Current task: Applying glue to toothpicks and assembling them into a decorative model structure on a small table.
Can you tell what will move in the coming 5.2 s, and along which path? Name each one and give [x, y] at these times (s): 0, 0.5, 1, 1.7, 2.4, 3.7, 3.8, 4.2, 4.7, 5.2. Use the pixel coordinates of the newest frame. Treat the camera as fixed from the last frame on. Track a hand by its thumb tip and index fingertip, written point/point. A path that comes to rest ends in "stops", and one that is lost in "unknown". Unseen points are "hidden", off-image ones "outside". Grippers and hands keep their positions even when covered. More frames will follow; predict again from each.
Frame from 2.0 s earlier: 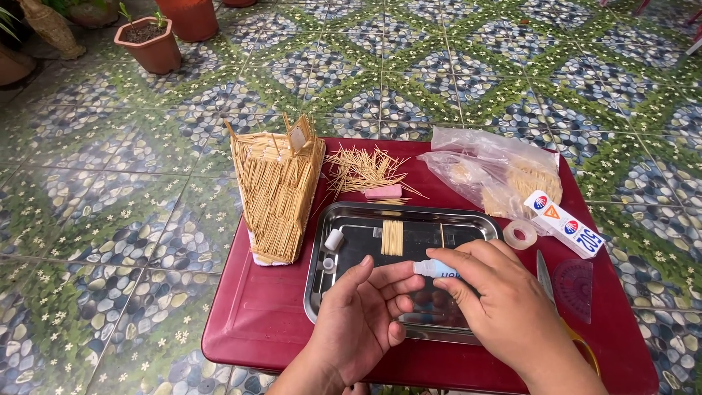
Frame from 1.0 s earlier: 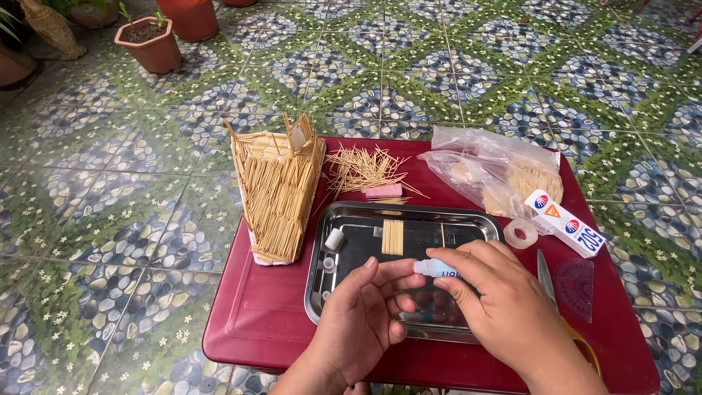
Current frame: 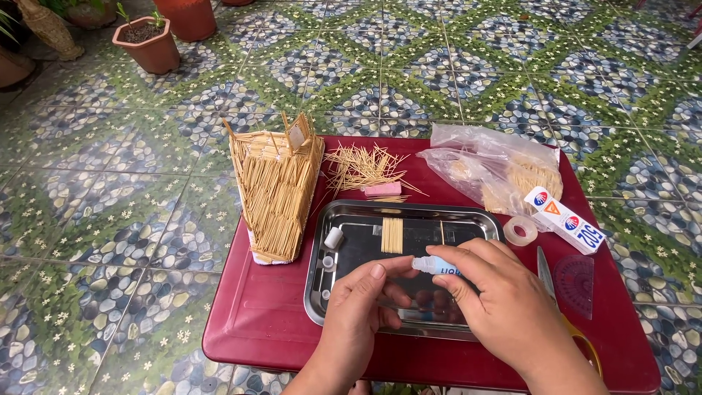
small glue bottle with blue label: [439, 266] [439, 266] [436, 268] [479, 250] [512, 242] [521, 242] stops
left hand: [378, 268]/[409, 262] [383, 272]/[410, 264] [394, 283]/[407, 271] [352, 252]/[396, 249] [389, 272]/[383, 227] [387, 282]/[378, 247] [387, 282]/[377, 249] [390, 277]/[378, 245] [391, 263]/[375, 244] [394, 254]/[380, 213]
right hand: [442, 280]/[431, 255] [443, 281]/[433, 257] [438, 282]/[429, 258] [480, 250]/[461, 231] [506, 239]/[488, 220] [517, 241]/[498, 220] stops

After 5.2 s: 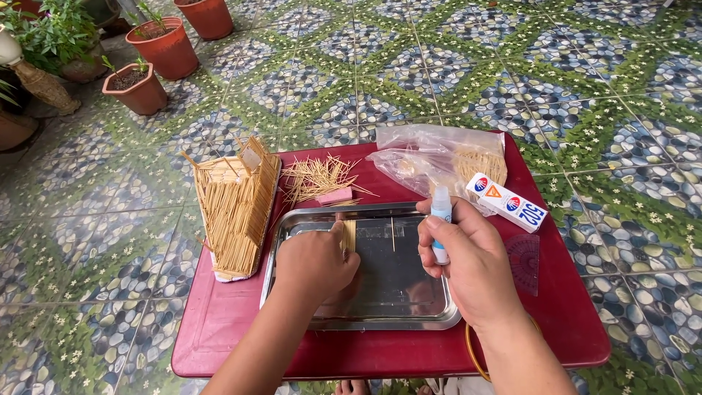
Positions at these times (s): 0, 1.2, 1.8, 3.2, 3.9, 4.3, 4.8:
small glue bottle with blue label: [441, 224] [437, 224] [432, 225] [376, 245] [376, 245] [376, 246] [379, 250]
left hand: [346, 253]/[333, 217] [345, 266]/[340, 255] [328, 239]/[329, 211] [319, 259]/[352, 254] stops
right hand: [434, 223]/[417, 210] [432, 223]/[416, 208] [423, 226]/[408, 209] [381, 260]/[358, 240] [382, 257]/[359, 238] [382, 256]/[360, 237] [378, 264]/[368, 243]

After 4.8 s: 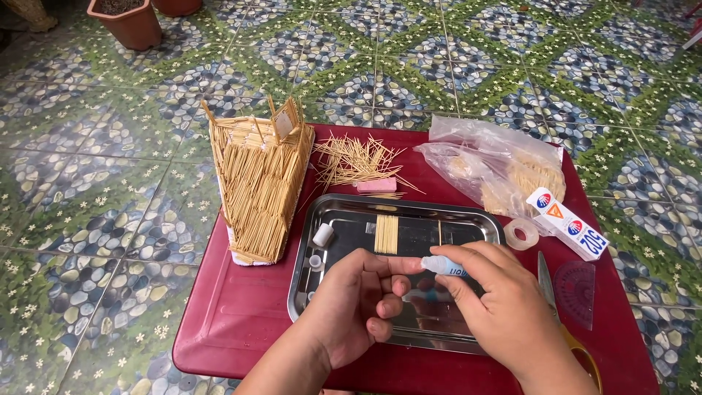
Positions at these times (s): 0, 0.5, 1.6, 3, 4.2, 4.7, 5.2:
small glue bottle with blue label: [448, 267] [453, 275] [474, 263] [503, 254] [538, 253] stops
left hand: [381, 264]/[417, 264] [381, 269]/[420, 269] [385, 263]/[389, 231] [377, 268]/[377, 241] [383, 269]/[388, 243] [381, 266]/[386, 241] [382, 267]/[386, 235]
right hand: [445, 283]/[434, 256] [439, 287]/[425, 268] [466, 263]/[448, 243] [493, 255]/[481, 234] [526, 265]/[535, 253] [479, 281]/[466, 256] [407, 281]/[396, 249]

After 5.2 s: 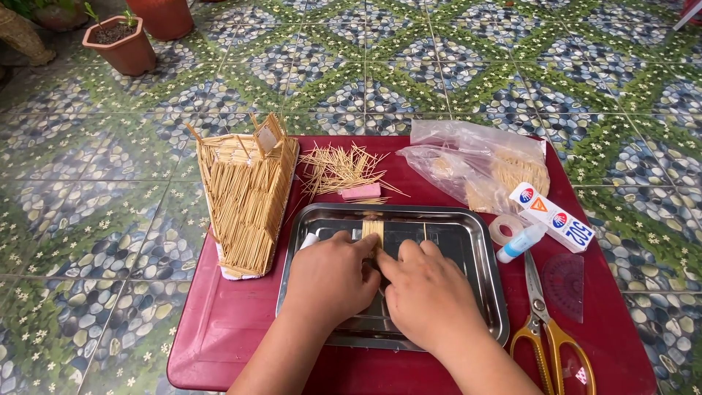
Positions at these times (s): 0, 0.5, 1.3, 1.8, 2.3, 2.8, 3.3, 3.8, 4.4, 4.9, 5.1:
clear plastic protractor: [564, 284] [564, 284] [610, 299] [446, 271] [388, 274] [376, 277] [368, 288] [361, 304] [360, 318] stops
right hand: [394, 283]/[382, 251] [456, 297]/[452, 291] [604, 312]/[626, 302] [469, 293]/[457, 277] [402, 284]/[398, 269] [387, 268]/[383, 263] [380, 292]/[373, 280] [380, 304]/[375, 286] [379, 311]/[377, 291] [373, 307]/[376, 290] [377, 312]/[378, 298]

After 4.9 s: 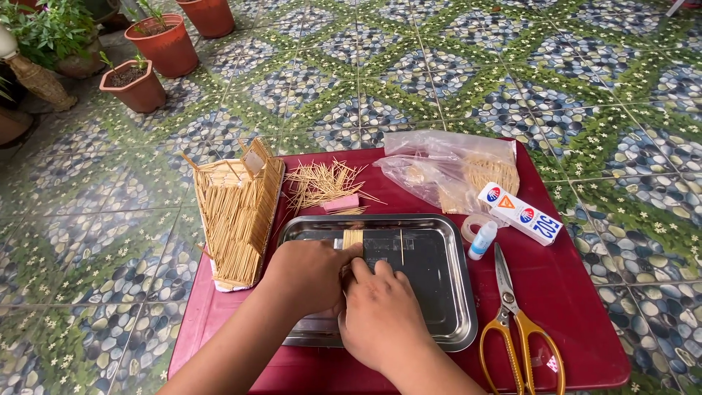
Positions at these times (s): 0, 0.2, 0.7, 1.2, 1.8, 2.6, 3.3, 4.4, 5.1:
clear plastic protractor: [331, 314] [329, 311] [328, 312] [327, 315] [327, 318] [327, 313] [327, 317] [353, 294] [373, 290]
left hand: [336, 282]/[351, 251] [337, 270]/[353, 236] [328, 273]/[345, 244] [329, 271]/[343, 242] [324, 286]/[338, 244] [334, 271]/[347, 247] [333, 280]/[351, 247] [324, 279]/[339, 250] [323, 282]/[334, 251]
right hand: [345, 304]/[349, 289] [349, 309]/[352, 296] [352, 310]/[353, 294] [350, 312]/[353, 295] [350, 312]/[353, 295] [348, 311]/[351, 294] [346, 311]/[349, 290] [360, 310]/[367, 298] [377, 318]/[388, 281]

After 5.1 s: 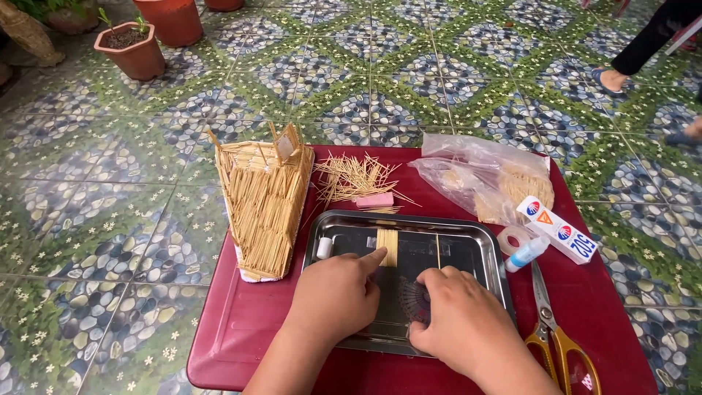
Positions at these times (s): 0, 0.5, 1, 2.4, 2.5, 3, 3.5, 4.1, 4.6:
clear plastic protractor: [416, 298] [422, 290] [383, 221] [378, 227] stops
left hand: [369, 285]/[379, 253] [364, 281]/[375, 248] [366, 281]/[376, 253] [387, 273]/[370, 280] [387, 270]/[367, 296] [392, 275]/[374, 289] [394, 280]/[387, 273] [395, 285]/[391, 259] [396, 290]/[388, 270]
right hand: [420, 329]/[430, 291] [444, 299]/[440, 290] [397, 222]/[399, 217] [395, 227]/[393, 224] stops

